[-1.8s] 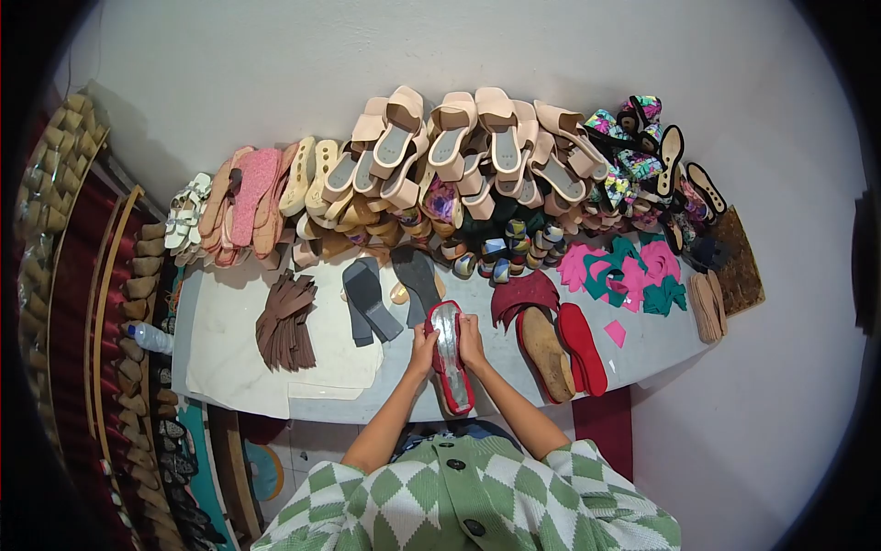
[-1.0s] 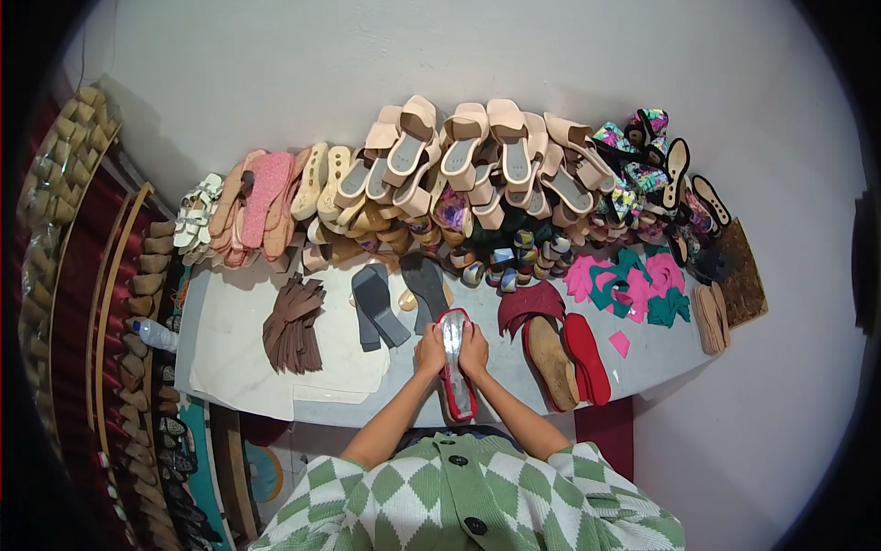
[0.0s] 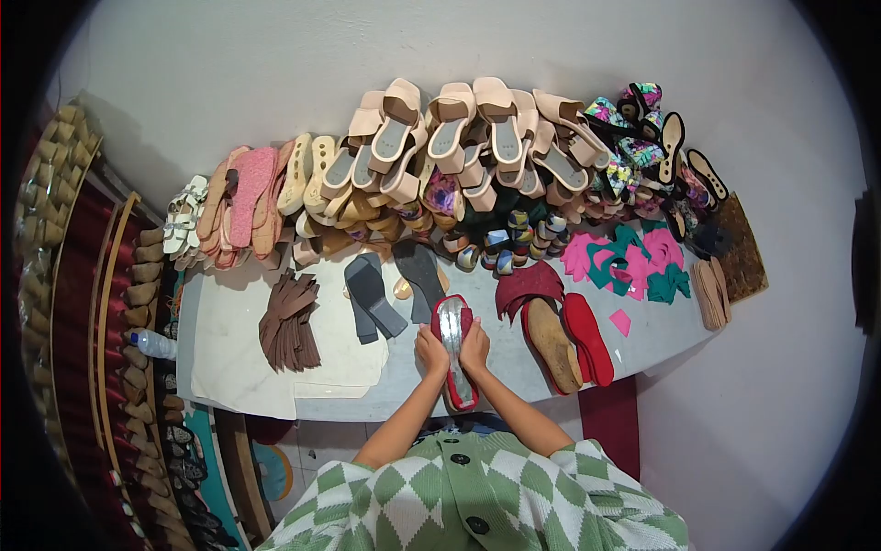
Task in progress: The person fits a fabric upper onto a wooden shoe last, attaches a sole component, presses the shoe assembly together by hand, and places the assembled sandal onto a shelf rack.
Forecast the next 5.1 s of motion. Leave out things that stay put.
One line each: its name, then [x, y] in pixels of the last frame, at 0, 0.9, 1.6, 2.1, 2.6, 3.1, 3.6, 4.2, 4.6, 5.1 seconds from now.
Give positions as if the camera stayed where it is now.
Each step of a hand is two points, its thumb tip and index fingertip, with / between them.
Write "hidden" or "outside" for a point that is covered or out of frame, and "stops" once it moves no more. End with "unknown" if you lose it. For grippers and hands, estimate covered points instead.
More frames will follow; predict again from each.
red sandal with maroon fabric upper: [456, 350] [463, 350] [452, 350] [439, 349] [416, 366] [418, 365] [418, 372] [418, 373] stops
wooden shoe last: [450, 393] [455, 387] [445, 387] [428, 385] [410, 382] [412, 381] hidden hidden hidden hidden
black rubber outsole: [370, 293] [370, 293] [370, 293] [370, 293] [368, 291] [404, 305] [417, 363] stops
left hand: [423, 324]/[435, 329] [440, 339]/[446, 332] [434, 331]/[433, 334] [420, 335]/[414, 337] [391, 368]/[386, 369] [392, 358]/[388, 343] [384, 354]/[391, 342] [384, 347]/[391, 340] stops
right hand: [478, 318]/[465, 332] [483, 321]/[467, 320] [462, 326]/[456, 328] [450, 300]/[444, 317] [396, 323]/[399, 310] [434, 325]/[432, 318] [455, 387]/[445, 372] stops

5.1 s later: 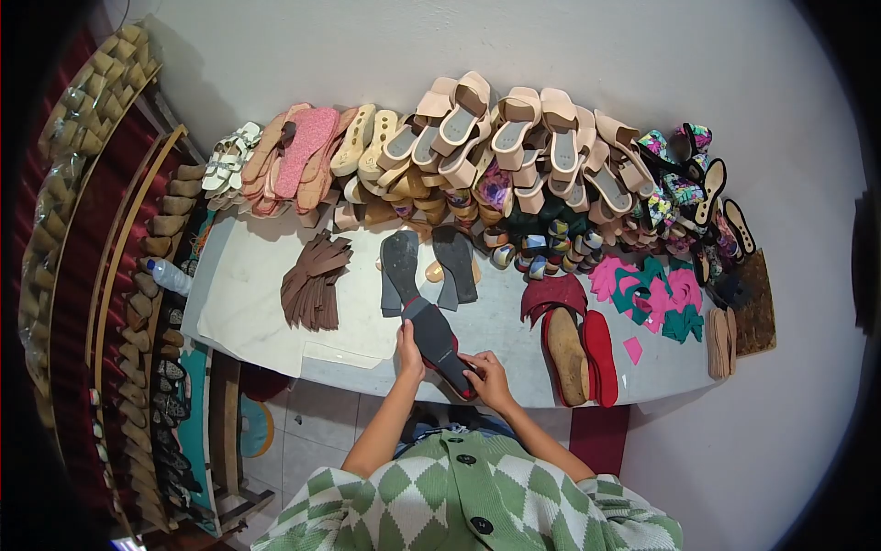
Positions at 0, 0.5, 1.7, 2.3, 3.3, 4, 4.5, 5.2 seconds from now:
left hand: [405, 320]/[416, 318] [406, 320]/[414, 319] [407, 324]/[414, 323] [409, 322]/[416, 323] [413, 304]/[419, 306] stops
right hand: [465, 374]/[461, 355] [459, 346]/[461, 344] [450, 321]/[452, 333] [455, 321]/[454, 333] [467, 340]/[466, 352] [442, 307]/[442, 329] [455, 331]/[459, 344] [471, 337]/[467, 340]

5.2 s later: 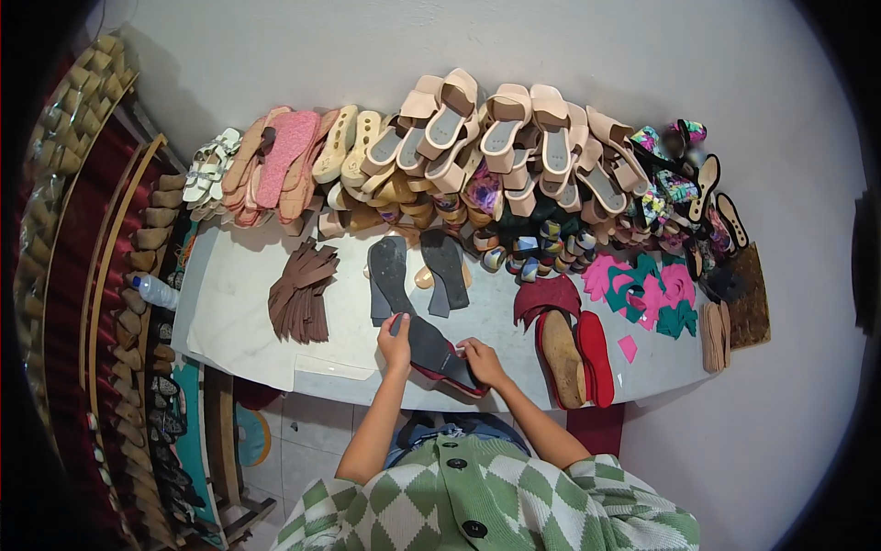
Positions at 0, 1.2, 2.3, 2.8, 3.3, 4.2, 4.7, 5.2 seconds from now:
red sandal with maroon fabric upper: [438, 372] [458, 353] stops
wooden shoe last: [450, 388] [473, 367] stops
black rubber outsole: [432, 351] [455, 342] [453, 341] [457, 335] stops
multicolored block heel: [493, 258] [493, 258] [495, 273] [527, 299] [527, 324] [504, 303] [496, 308] [496, 308]
left hand: [404, 317]/[401, 317] [417, 319]/[415, 319] [413, 320]/[414, 323] [416, 313]/[417, 315] stops
right hand: [464, 345]/[460, 347] [502, 371]/[499, 337] [489, 284]/[497, 259] [518, 308]/[530, 284] [529, 325]/[534, 311] [499, 311]/[507, 293] [515, 288]/[518, 273] [522, 284]/[535, 261]

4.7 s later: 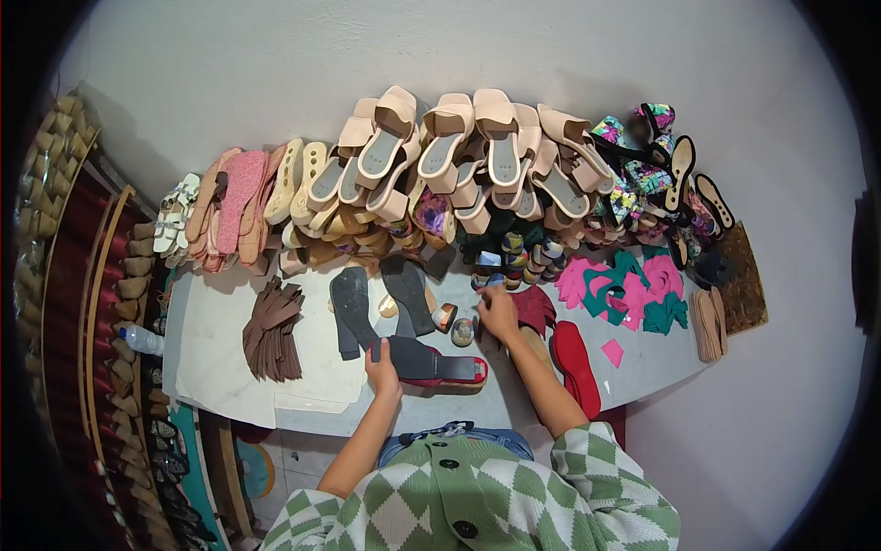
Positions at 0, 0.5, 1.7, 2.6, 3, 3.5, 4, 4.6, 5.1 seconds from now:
multicolored block heel: [496, 284] [493, 294] [480, 372] [482, 369] [481, 369] [475, 370] [470, 366] [474, 362] [479, 366]
right hand: [480, 308]/[481, 292] [483, 305]/[495, 280] [489, 381]/[466, 367] [492, 383]/[486, 355] [491, 384]/[484, 355] [474, 358]/[469, 355] [468, 344]/[471, 356] [472, 336]/[473, 345] [484, 341]/[472, 351]

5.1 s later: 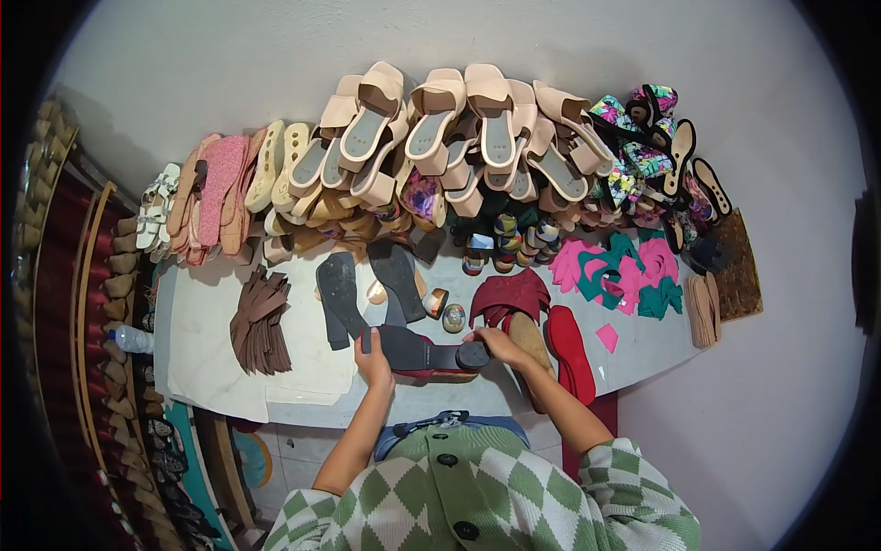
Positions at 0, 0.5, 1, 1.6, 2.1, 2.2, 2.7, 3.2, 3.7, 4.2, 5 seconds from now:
red sandal with maroon fabric upper: [424, 371] [424, 360] [418, 368] [415, 374] [415, 376] [411, 382] [419, 390] [421, 391] [398, 387] [359, 379] [361, 379]
wooden shoe last: [446, 379] [465, 396] [471, 463] [449, 456] [447, 498] [449, 492] [435, 474] [445, 489] [457, 459] [444, 467] [414, 501]
left hand: [372, 329]/[373, 331] [371, 325]/[364, 317] [372, 336]/[366, 324] [368, 346]/[364, 334] [360, 358]/[366, 355] [372, 374]/[375, 379] [387, 389]/[378, 392] [383, 390]/[387, 383] [349, 390]/[354, 384] [314, 390]/[318, 386] [319, 379]/[323, 375]
right hand: [477, 328]/[465, 338] [463, 387]/[477, 344] [464, 376]/[473, 348] [475, 360]/[482, 335] [457, 397]/[462, 373] [466, 395]/[468, 387] [469, 387]/[479, 359] [486, 416]/[481, 385] [499, 423]/[509, 394] [490, 403]/[492, 377] [436, 366]/[430, 344]

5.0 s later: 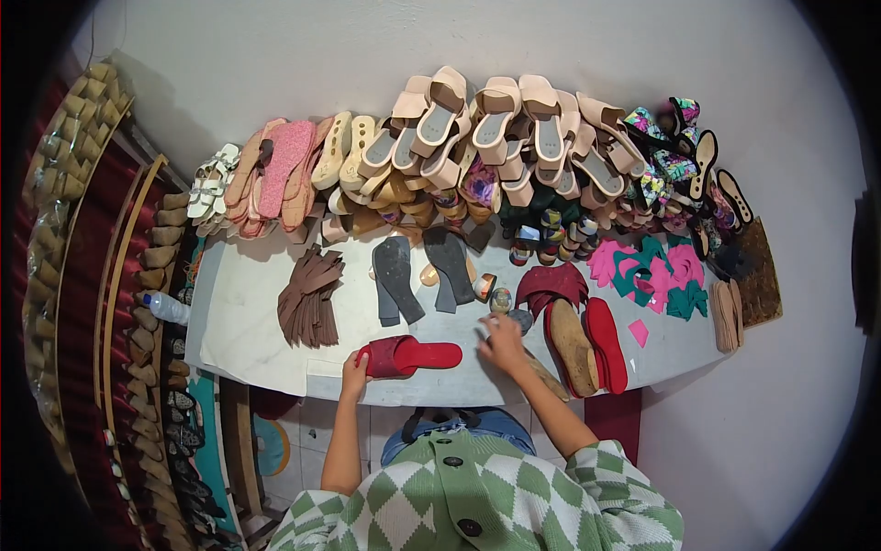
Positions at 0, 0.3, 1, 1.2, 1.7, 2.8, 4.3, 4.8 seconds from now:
red sandal with maroon fabric upper: [407, 357] [410, 348] [430, 347] [428, 347] [419, 346] [416, 349] [412, 347] [409, 348]
multicolored block heel: [520, 321] [515, 322] [475, 332] [469, 336] [466, 333] [463, 337] [464, 352] [466, 352]
left hand: [366, 353]/[369, 351] [366, 349]/[372, 347] [385, 336]/[386, 334] [382, 338]/[383, 335] [373, 338]/[374, 334] [371, 342]/[373, 336] [367, 342]/[360, 337] [450, 371]/[453, 337]
right hand: [484, 343]/[481, 321] [513, 332]/[518, 311] [481, 328]/[474, 332] [477, 331]/[468, 333] [476, 329]/[465, 332] [466, 347]/[460, 337] [458, 362]/[456, 340] [459, 361]/[459, 339]

